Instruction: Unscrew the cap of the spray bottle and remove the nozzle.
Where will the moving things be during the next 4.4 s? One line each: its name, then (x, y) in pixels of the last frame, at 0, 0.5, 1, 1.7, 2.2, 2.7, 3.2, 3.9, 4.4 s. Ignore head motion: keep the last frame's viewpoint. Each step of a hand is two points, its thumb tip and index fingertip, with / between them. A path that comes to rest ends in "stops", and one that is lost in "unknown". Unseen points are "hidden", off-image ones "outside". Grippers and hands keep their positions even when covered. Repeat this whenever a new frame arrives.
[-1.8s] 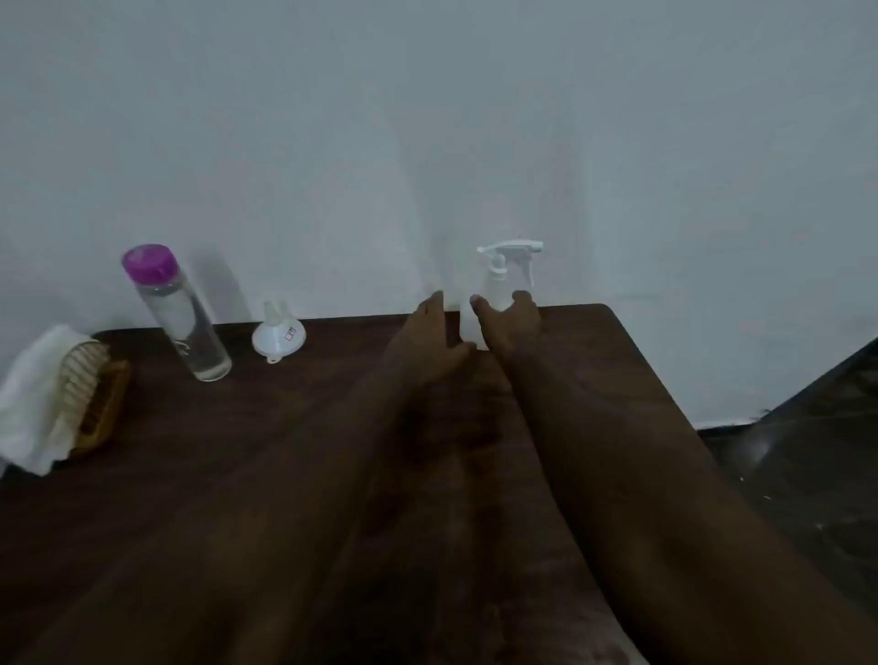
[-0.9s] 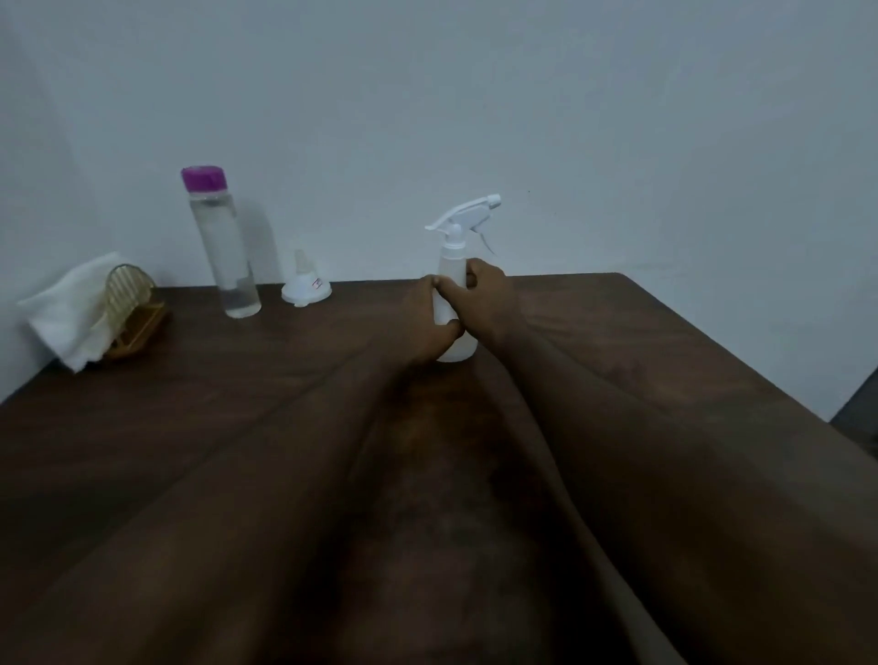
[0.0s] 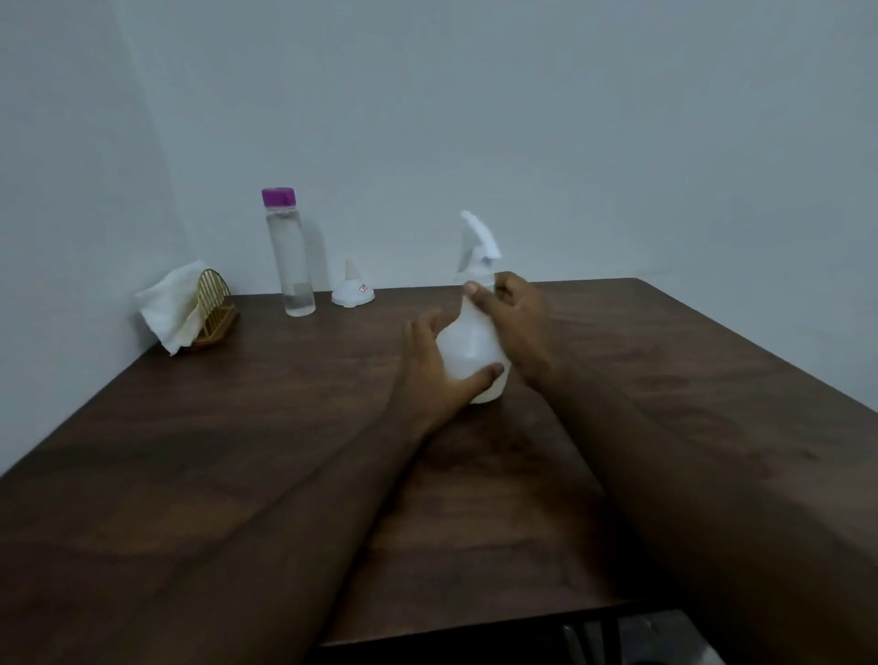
translucent white spray bottle: (472, 348) (472, 341) (484, 360) (478, 378) (471, 377) (463, 378) stops
white trigger spray nozzle with tube: (479, 245) (502, 235) (473, 249) (458, 251) (451, 251) (444, 254) (443, 253) (437, 254) (432, 252)
left hand: (501, 370)/(441, 318) (498, 376)/(445, 311) (503, 381)/(479, 320) (488, 309)/(431, 262) (477, 311)/(421, 268) (464, 311)/(414, 267) (471, 313)/(411, 267) (463, 312)/(406, 267) (469, 316)/(403, 268)
right hand: (468, 282)/(471, 294) (483, 272)/(483, 285) (467, 287)/(470, 304) (470, 291)/(458, 293) (460, 290)/(449, 293) (446, 295)/(440, 286) (449, 291)/(475, 257) (430, 300)/(449, 284) (444, 289)/(435, 289)

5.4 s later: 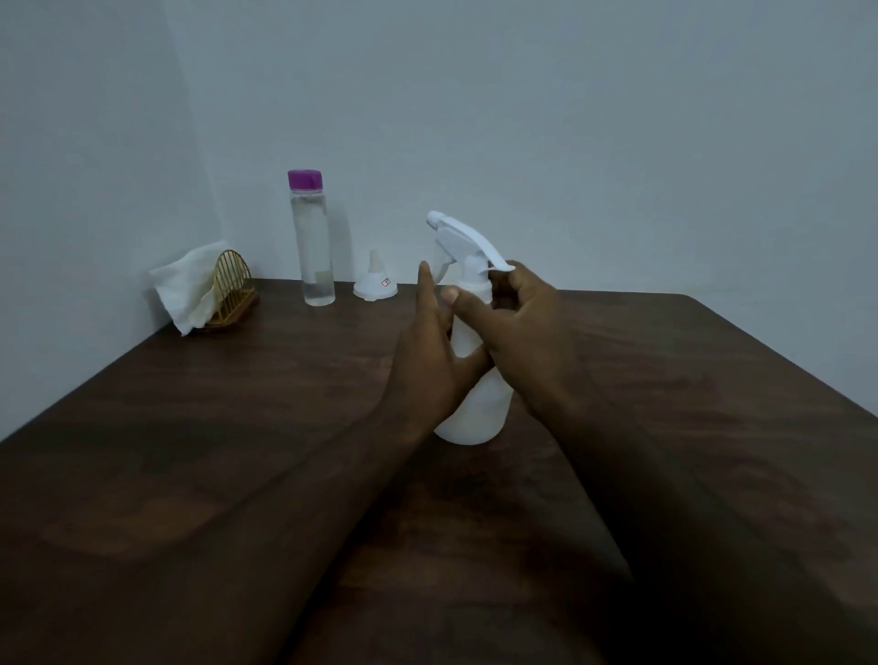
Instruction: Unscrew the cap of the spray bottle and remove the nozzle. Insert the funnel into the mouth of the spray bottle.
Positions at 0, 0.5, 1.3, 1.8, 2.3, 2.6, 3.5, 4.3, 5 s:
translucent white spray bottle: (477, 392) (456, 367) (398, 312) (397, 311) (401, 311) (400, 312) (404, 317) (403, 312) (436, 341)
white trigger spray nozzle with tube: (465, 247) (618, 224) (595, 274) (598, 287) (601, 291) (594, 291) (596, 306) (621, 306) (651, 298)
left hand: (506, 337)/(421, 259) (474, 321)/(450, 309) (421, 305)/(402, 275) (420, 308)/(406, 275) (421, 308)/(409, 275) (422, 311)/(408, 278) (420, 314)/(409, 283) (426, 311)/(406, 276) (460, 314)/(436, 289)
right hand: (453, 291)/(466, 278) (575, 246)/(577, 245) (581, 290)/(568, 286) (592, 291)/(573, 290) (592, 296)/(572, 296) (588, 304)/(568, 301) (597, 305)/(579, 301) (627, 295)/(611, 293) (636, 310)/(637, 310)

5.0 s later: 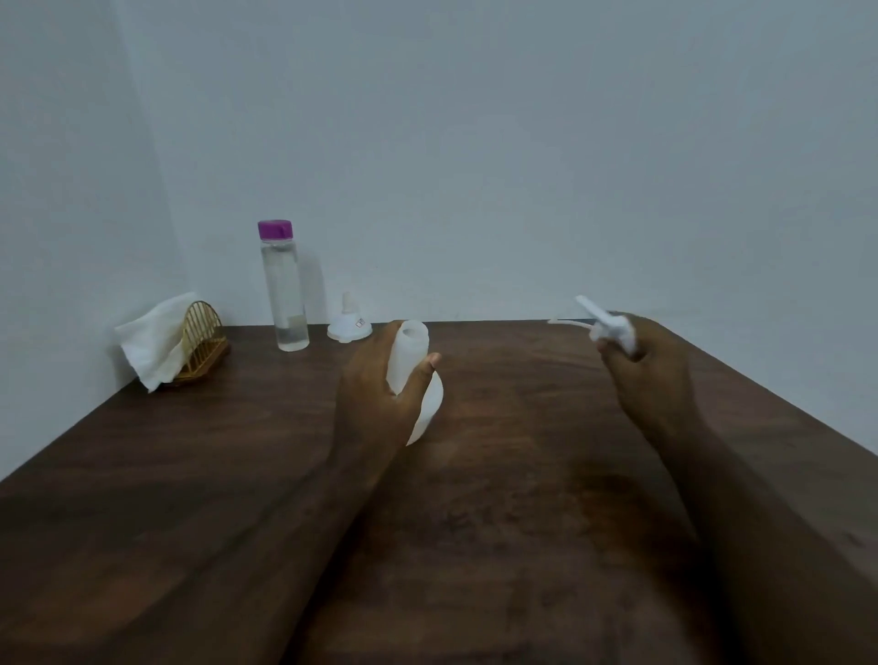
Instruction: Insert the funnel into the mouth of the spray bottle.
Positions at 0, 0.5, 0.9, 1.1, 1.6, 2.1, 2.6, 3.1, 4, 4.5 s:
translucent white spray bottle: (412, 381) (436, 406) (456, 401) (455, 391) stops
white trigger spray nozzle with tube: (612, 328) (573, 397) (570, 409) (578, 403) stops
white plastic funnel: (348, 324) (348, 324) (348, 324) (348, 324) (348, 324) (348, 324) (348, 324) (331, 332) (310, 325) (316, 295)
left hand: (433, 354)/(409, 331) (448, 360)/(424, 338) (469, 374)/(436, 343) (435, 352)/(406, 332) (297, 356)/(279, 354) (275, 354)/(270, 351) (304, 341)/(289, 336) (284, 339)/(288, 339) (260, 343)/(307, 367) (336, 357)/(332, 367)
right hand: (599, 338)/(601, 339) (583, 416)/(569, 396) (565, 414)/(571, 395) (567, 372)/(565, 364) (266, 359)/(266, 341) (266, 321)/(301, 302) (328, 323)/(364, 309) (314, 342)/(343, 325) (297, 294)/(322, 313) (307, 270)/(341, 284)

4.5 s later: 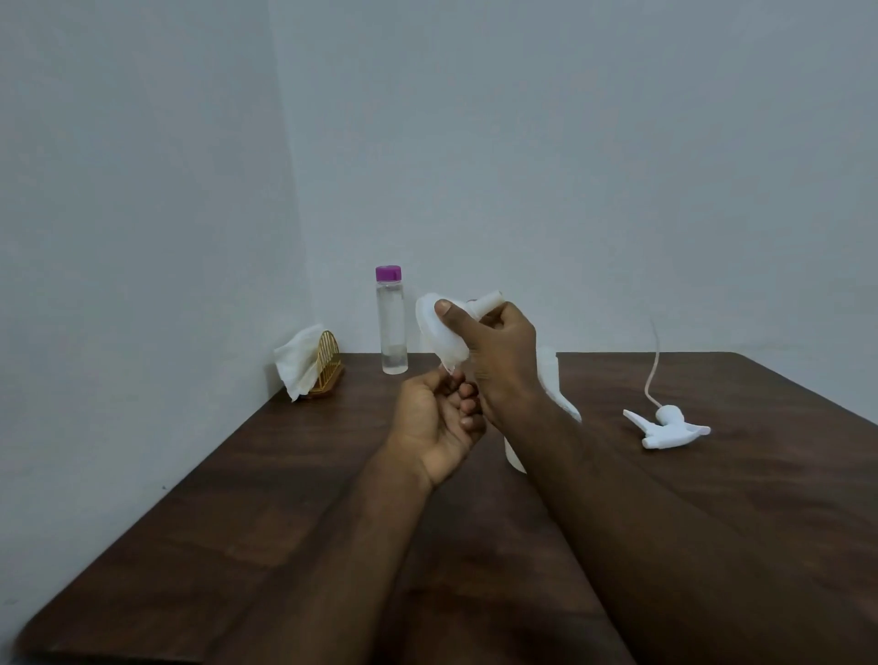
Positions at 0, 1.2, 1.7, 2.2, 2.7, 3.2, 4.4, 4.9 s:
translucent white spray bottle: (556, 400) (556, 400) (556, 400) (541, 415) stops
white plastic funnel: (447, 324) (534, 307) (540, 324) (536, 321) (539, 319) (537, 322) (548, 322) (554, 325)
left hand: (458, 372)/(460, 377) (490, 304)/(492, 315) (501, 330)/(503, 365) (576, 431)/(531, 380) (586, 431)/(526, 391) (580, 426)/(516, 378) (576, 432)/(530, 390) (542, 392)/(499, 370)
right hand: (442, 305)/(461, 316) (547, 292)/(561, 272) (552, 314)/(582, 278) (505, 318)/(529, 275) (504, 318)/(560, 282) (549, 294)/(598, 287) (534, 318)/(565, 295) (605, 322)/(619, 341)

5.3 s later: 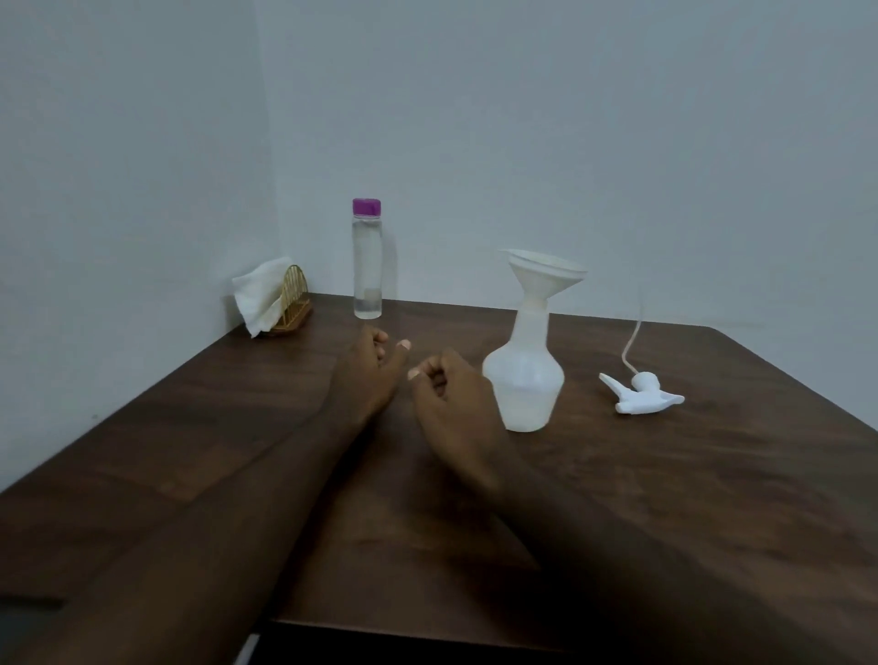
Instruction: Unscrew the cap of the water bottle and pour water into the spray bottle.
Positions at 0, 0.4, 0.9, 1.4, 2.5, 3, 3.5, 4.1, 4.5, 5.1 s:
clear water bottle: (368, 267) (368, 267) (370, 261) (374, 284) (470, 380) stops
purple bottle cap: (366, 207) (366, 207) (366, 207) (373, 217) (487, 268) (486, 261) (485, 263) (489, 263) stops
left hand: (408, 337)/(392, 341) (344, 335)/(313, 319) (354, 319)/(337, 299) (358, 293)/(350, 296) (456, 207)/(477, 230) (528, 282)/(519, 269) (531, 276)/(518, 265) (533, 251)/(510, 253) (499, 198)/(509, 235) (488, 207)/(487, 235)
right hand: (413, 369)/(413, 382) (344, 331)/(373, 318) (341, 283)/(393, 269) (355, 313)/(383, 306) (432, 370)/(452, 335) (444, 340)/(439, 331) (431, 328)/(451, 296) (432, 310)/(465, 292) (429, 320)/(467, 292) (433, 317)/(474, 287)

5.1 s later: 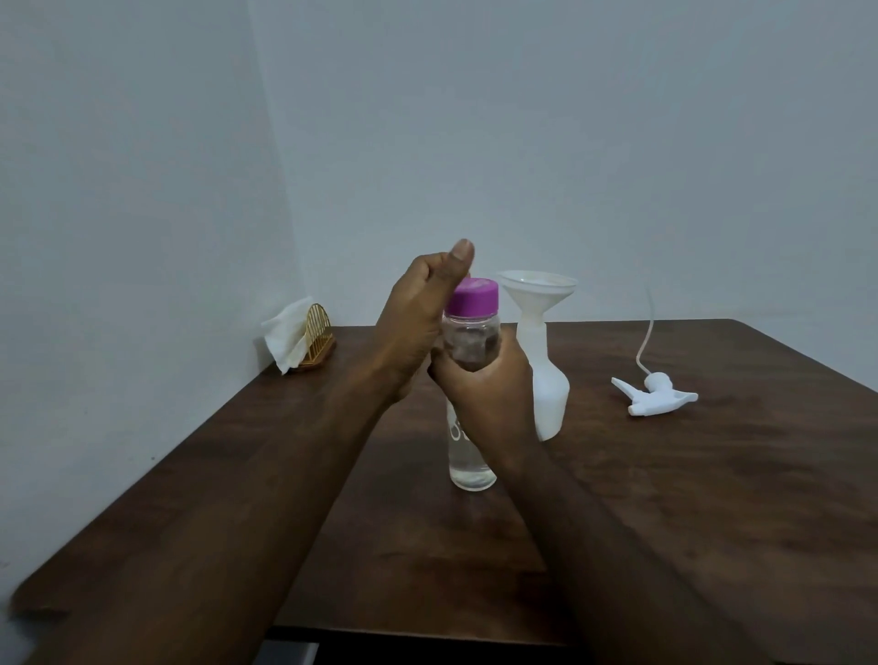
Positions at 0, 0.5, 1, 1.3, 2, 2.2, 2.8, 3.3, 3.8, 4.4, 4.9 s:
purple bottle cap: (472, 298) (469, 297) (472, 295) (469, 293) (470, 293) (470, 294) (471, 290) (465, 275) (433, 263) (373, 418) (366, 424)
left hand: (462, 244)/(471, 265) (438, 249)/(463, 263) (428, 256)/(449, 270) (433, 255)/(456, 263) (407, 249)/(425, 260) (430, 249)/(454, 259) (418, 284)/(431, 266) (493, 281)/(475, 251) (417, 225)/(437, 248) (369, 381)/(371, 407) (344, 369)/(346, 403)
right hand: (429, 344)/(467, 312) (428, 343)/(469, 311) (431, 343)/(468, 318) (428, 341)/(468, 312) (435, 350)/(467, 322) (432, 345)/(466, 316) (437, 350)/(466, 328) (433, 345)/(462, 319) (440, 351)/(463, 332) (434, 340)/(481, 328) (436, 362)/(478, 332)

